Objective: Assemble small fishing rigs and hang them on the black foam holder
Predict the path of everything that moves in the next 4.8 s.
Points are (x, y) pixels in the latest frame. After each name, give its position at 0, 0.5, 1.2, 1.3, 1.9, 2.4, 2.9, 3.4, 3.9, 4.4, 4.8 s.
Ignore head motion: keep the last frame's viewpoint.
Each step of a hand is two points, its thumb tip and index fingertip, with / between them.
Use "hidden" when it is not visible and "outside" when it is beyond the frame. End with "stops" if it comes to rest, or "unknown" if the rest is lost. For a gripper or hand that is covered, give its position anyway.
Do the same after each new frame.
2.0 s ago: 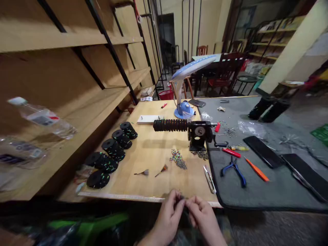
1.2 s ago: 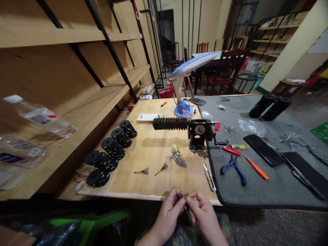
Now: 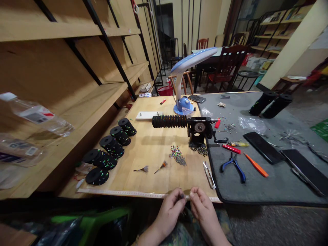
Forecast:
bundle of line stoppers on wire loops: (182, 195) (182, 198) (175, 185) (174, 184) (174, 185) (177, 185) (176, 185) (175, 188) (179, 191) (181, 193) (179, 189)
left hand: (187, 198)/(184, 204) (186, 199)/(184, 204) (177, 185)/(176, 191) (177, 184)/(177, 190) (179, 187)/(180, 189) (186, 188)/(183, 192) (181, 186)/(178, 191) (182, 189)/(178, 196) (185, 195)/(183, 198) (188, 196)/(184, 203) (185, 191)/(182, 197)
right hand: (191, 190)/(191, 197) (191, 192)/(190, 197) (182, 202)/(187, 209) (184, 203)/(188, 211) (190, 193)/(192, 201) (190, 189)/(186, 186) (187, 191)/(190, 198) (188, 191)/(188, 198) (186, 190)/(186, 193) stops

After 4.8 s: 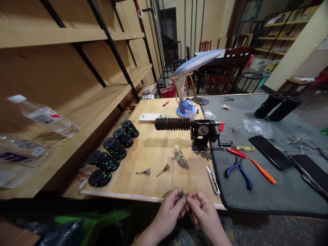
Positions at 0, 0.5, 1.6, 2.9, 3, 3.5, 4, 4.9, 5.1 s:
bundle of line stoppers on wire loops: (181, 194) (179, 190) (180, 194) (179, 196) (179, 197) (180, 197) (179, 196) (183, 200) (183, 201)
left hand: (188, 196)/(185, 202) (186, 192)/(182, 198) (185, 194)/(181, 201) (182, 197)/(180, 205) (182, 199)/(181, 205) (183, 200)/(182, 206) (181, 199)/(181, 205) (181, 203)/(185, 204) (182, 204)/(186, 205)
right hand: (188, 196)/(188, 200) (190, 201)/(188, 202) (191, 203)/(194, 213) (189, 202)/(191, 211) (189, 201)/(191, 210) (189, 200)/(190, 209) (188, 204)/(192, 215) (188, 202)/(190, 211) (189, 200)/(189, 207)

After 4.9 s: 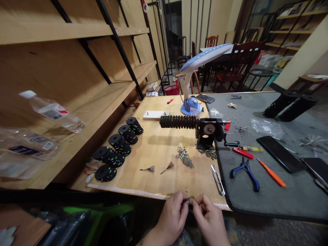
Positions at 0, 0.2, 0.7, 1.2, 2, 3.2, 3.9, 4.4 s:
bundle of line stoppers on wire loops: (187, 200) (188, 201) (189, 201) (190, 201) (187, 197) (184, 192) (180, 188) (183, 191)
left hand: (186, 202)/(189, 204) (186, 203)/(190, 204) (187, 204)/(193, 205) (190, 203)/(193, 207) (195, 200)/(191, 204) (184, 190)/(189, 191) (189, 193)/(189, 193) (190, 192)/(187, 198)
right hand: (193, 201)/(195, 210) (193, 200)/(193, 206) (192, 197)/(193, 202) (196, 192)/(198, 198) (198, 194)/(199, 202) (191, 211)/(193, 215) (193, 199)/(196, 208) (199, 193)/(194, 187)

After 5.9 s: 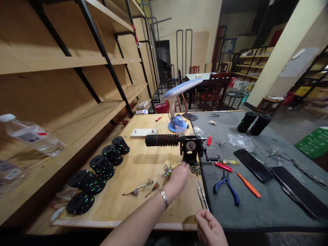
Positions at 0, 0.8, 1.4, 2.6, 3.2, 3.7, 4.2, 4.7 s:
small metal swivel piece: hidden (191, 180) (176, 206) (175, 206) (176, 206) (177, 206) (176, 207) (171, 211)
left hand: (184, 171)/(191, 172) (191, 181)/(194, 182) (176, 200)/(175, 202) (174, 201)/(175, 202) (174, 201)/(176, 202) (177, 202)/(177, 206) (176, 204)/(177, 206) (170, 197)/(169, 203)
right hand: (199, 213)/(198, 221) (201, 212)/(200, 220) (178, 216)/(175, 223) (177, 216)/(175, 222) (177, 215)/(175, 223) (178, 213)/(177, 221) (176, 209)/(174, 213) (172, 211)/(172, 219)

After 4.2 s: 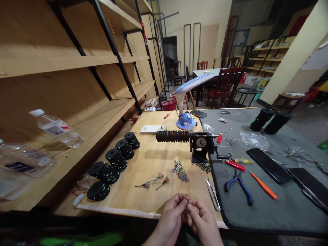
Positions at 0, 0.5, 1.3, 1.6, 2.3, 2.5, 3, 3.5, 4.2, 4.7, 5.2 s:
bundle of line stoppers on wire loops: (156, 178) (156, 178) (156, 178) (156, 178) (156, 178) (156, 178) (157, 173) (157, 169) (176, 216) stops
small metal swivel piece: (188, 201) (183, 205) (180, 194) (182, 193) (184, 196) stops
left hand: (187, 198)/(188, 201) (182, 191)/(180, 197) (150, 189)/(145, 189) (151, 193)/(146, 193) (169, 212)/(171, 222) (166, 218)/(171, 224) (158, 185)/(163, 180) (154, 169)/(158, 171) (183, 217)/(178, 224) (183, 216)/(179, 227) (185, 217)/(179, 228)
right hand: (188, 203)/(185, 207) (184, 204)/(184, 212) (183, 194)/(180, 198) (184, 192)/(181, 195) (191, 208)/(186, 195) (174, 228)/(170, 204) (179, 209)/(181, 218) (188, 216)/(188, 224) (186, 216)/(186, 224) stops

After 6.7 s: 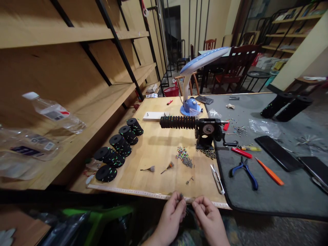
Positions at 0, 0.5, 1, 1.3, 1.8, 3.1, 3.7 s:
left hand: (187, 198)/(182, 205) (185, 199)/(181, 206) (187, 201)/(182, 207) (188, 201)/(182, 208) (187, 203)/(183, 211) (183, 195)/(181, 204) (182, 193)/(178, 198)
right hand: (193, 200)/(193, 208) (186, 206)/(191, 214) (184, 205)/(191, 214) (184, 205)/(190, 214) (186, 201)/(190, 208) (186, 207)/(191, 215) (192, 203)/(196, 211)

